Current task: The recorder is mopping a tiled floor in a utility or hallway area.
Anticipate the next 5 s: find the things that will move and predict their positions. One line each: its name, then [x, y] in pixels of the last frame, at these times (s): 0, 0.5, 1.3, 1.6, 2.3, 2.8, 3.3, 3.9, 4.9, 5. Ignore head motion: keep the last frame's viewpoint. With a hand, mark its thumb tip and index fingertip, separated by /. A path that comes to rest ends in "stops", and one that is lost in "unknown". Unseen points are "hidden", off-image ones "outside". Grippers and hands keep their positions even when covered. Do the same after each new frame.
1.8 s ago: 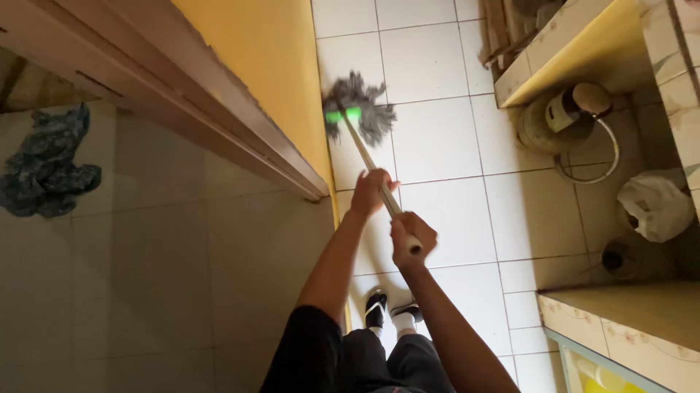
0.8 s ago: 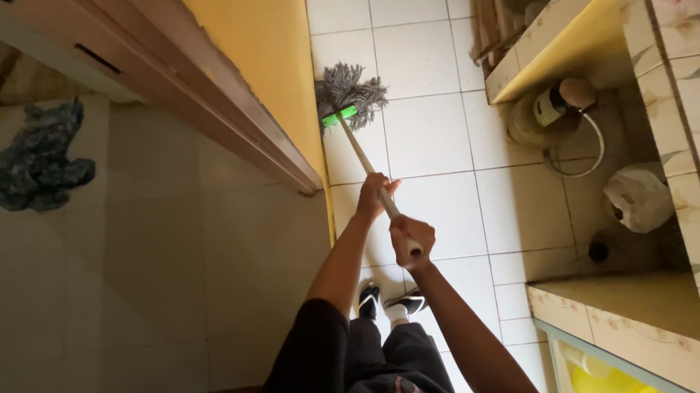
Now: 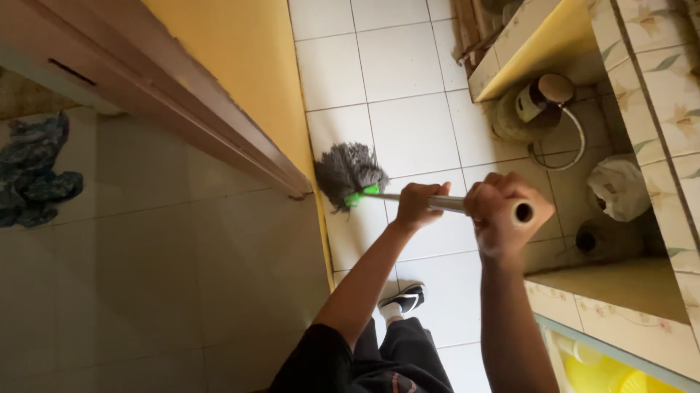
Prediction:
grey string mop with green clamp and metal handle: [378, 195] [371, 147] [407, 181] [390, 175] [544, 221] [519, 230] [454, 107] [409, 121] [488, 175] [480, 164]
left hand: [451, 184]/[438, 206] [421, 190]/[409, 200] [456, 192]/[441, 208] [432, 195]/[418, 207] [579, 247]/[553, 258] [560, 276]/[547, 274] [459, 166]/[450, 161] [450, 163]/[435, 167] [523, 215]/[498, 222] [508, 210]/[488, 212]
right hand: [488, 187]/[494, 215] [439, 236]/[434, 247] [519, 234]/[506, 239] [472, 228]/[463, 247] [687, 323]/[662, 341] outside [477, 177]/[473, 180] [482, 187]/[469, 198] [585, 272]/[564, 281] [563, 259]/[540, 266]

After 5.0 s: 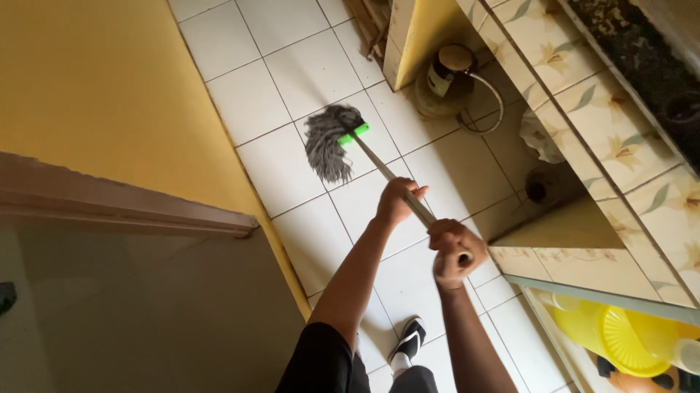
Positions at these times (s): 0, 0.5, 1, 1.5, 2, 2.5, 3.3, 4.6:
grey string mop with green clamp and metal handle: [372, 156] [350, 114] [354, 194] [367, 233] [495, 205] [430, 248] [421, 279] [415, 290]
left hand: [427, 190]/[410, 199] [384, 182]/[377, 150] [433, 200]/[414, 217] [434, 224]/[421, 245] [530, 227]/[514, 236] [501, 261]/[483, 274] [472, 269]/[461, 286] [462, 307]/[447, 316]
right hand: [452, 233]/[439, 246] [399, 178]/[391, 192] [523, 215]/[517, 217] [580, 246]/[563, 267] [642, 304]/[617, 324] [690, 333]/[669, 350] outside outside

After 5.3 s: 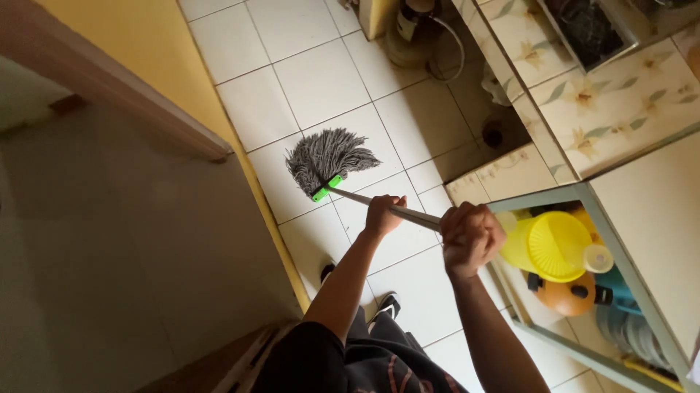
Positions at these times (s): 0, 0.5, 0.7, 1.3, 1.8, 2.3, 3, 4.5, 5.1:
grey string mop with green clamp and metal handle: [348, 194] [309, 170] [293, 185] [273, 191] [374, 236] [388, 240] [291, 186] [363, 175] [407, 187]
left hand: [406, 198]/[397, 212] [369, 191]/[356, 199] [364, 191]/[349, 201] [343, 195]/[332, 207] [441, 224]/[430, 241] [466, 242]/[453, 260] [358, 209]/[346, 213] [405, 211]/[395, 211] [440, 225]/[424, 231]
right hand: [483, 222]/[467, 237] [393, 220]/[387, 238] [387, 208]/[384, 230] [370, 222]/[366, 243] [497, 272]/[506, 296] [548, 293]/[527, 308] [378, 256]/[373, 272] [425, 270]/[415, 283] [479, 294]/[462, 303]

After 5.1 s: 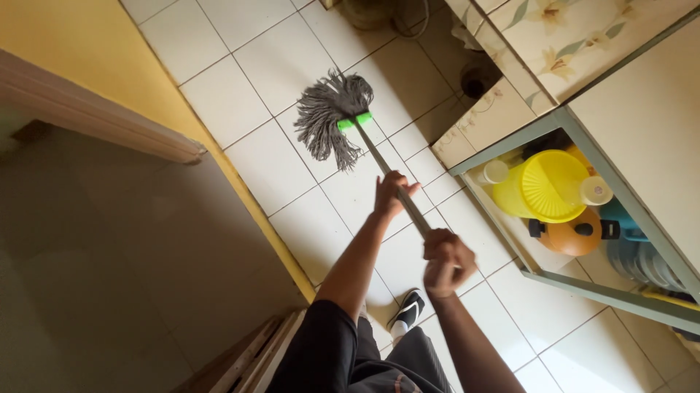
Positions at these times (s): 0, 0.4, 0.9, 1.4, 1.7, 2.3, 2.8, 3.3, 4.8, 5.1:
grey string mop with green clamp and metal handle: [370, 145] [408, 155] [451, 188] [435, 229] [381, 198] [330, 217] [393, 284] [295, 243] [478, 311] [457, 285]
left hand: [419, 183]/[403, 192] [454, 196]/[441, 206] [503, 224]/[482, 233] [508, 258]/[477, 269] [443, 219]/[424, 231] [394, 205]/[385, 221] [457, 257]/[445, 279] [358, 245]/[344, 255] [546, 293]/[527, 312] [508, 283]/[488, 296]
right hand: [449, 243]/[435, 256] [511, 259]/[490, 271] [596, 285]/[571, 306] [661, 320]/[631, 334] [534, 281]/[510, 284] [462, 259]/[453, 269] [560, 344]/[544, 360] [385, 334]/[385, 343] outside outside

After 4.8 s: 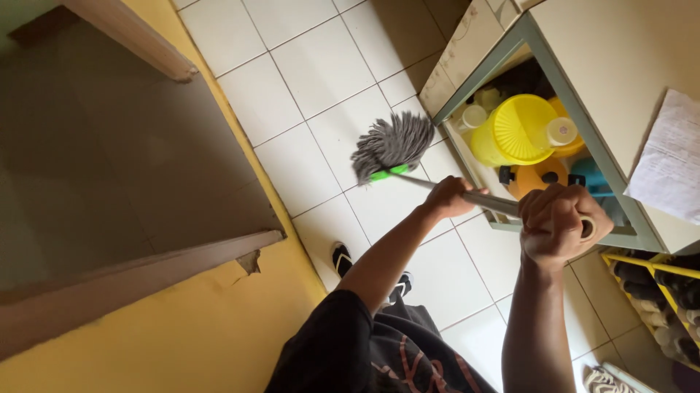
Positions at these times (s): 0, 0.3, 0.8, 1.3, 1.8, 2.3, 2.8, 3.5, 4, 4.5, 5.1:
grey string mop with green clamp and metal handle: [413, 180] [398, 157] [421, 165] [469, 192] [445, 123] [475, 191] [411, 194] [395, 197] [531, 247] [498, 270] [368, 204]
left hand: [485, 190]/[467, 209] [455, 184]/[436, 197] [459, 203]/[442, 208] [559, 236]/[523, 247] [486, 159]/[461, 161] [491, 222]/[469, 222] [460, 222]/[439, 228] [440, 207]/[426, 218] [548, 267]/[528, 272] [546, 295]/[520, 299] [406, 220]/[394, 230]
right hand: [559, 206]/[543, 223] [516, 238]/[498, 236] [520, 253]/[498, 266] outside/[673, 305] [569, 230]/[536, 239] [533, 269]/[522, 282] [545, 282]/[523, 288] [505, 267]/[497, 287] [640, 365]/[618, 379] outside [451, 300]/[442, 306]

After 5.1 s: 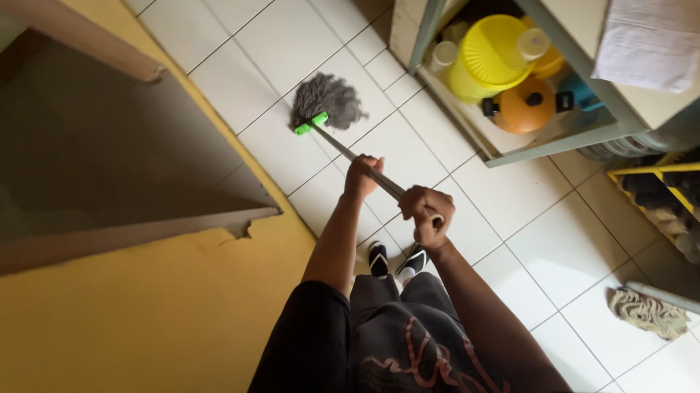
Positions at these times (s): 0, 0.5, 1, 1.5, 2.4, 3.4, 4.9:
grey string mop with green clamp and metal handle: [332, 141] [309, 181] [375, 142] [397, 182] [419, 153] [315, 203] [358, 221]
left hand: [383, 160]/[373, 172] [364, 171]/[362, 188] [418, 152]/[410, 171] [467, 181]/[454, 199] [461, 152]/[452, 167] [369, 191]/[366, 205] [402, 195]/[394, 213]
right hand: [419, 204]/[413, 215] [412, 203]/[410, 218] [449, 217]/[452, 224] [542, 204]/[533, 225] [526, 217]/[527, 227] [410, 260]/[415, 264] [445, 272]/[448, 279]

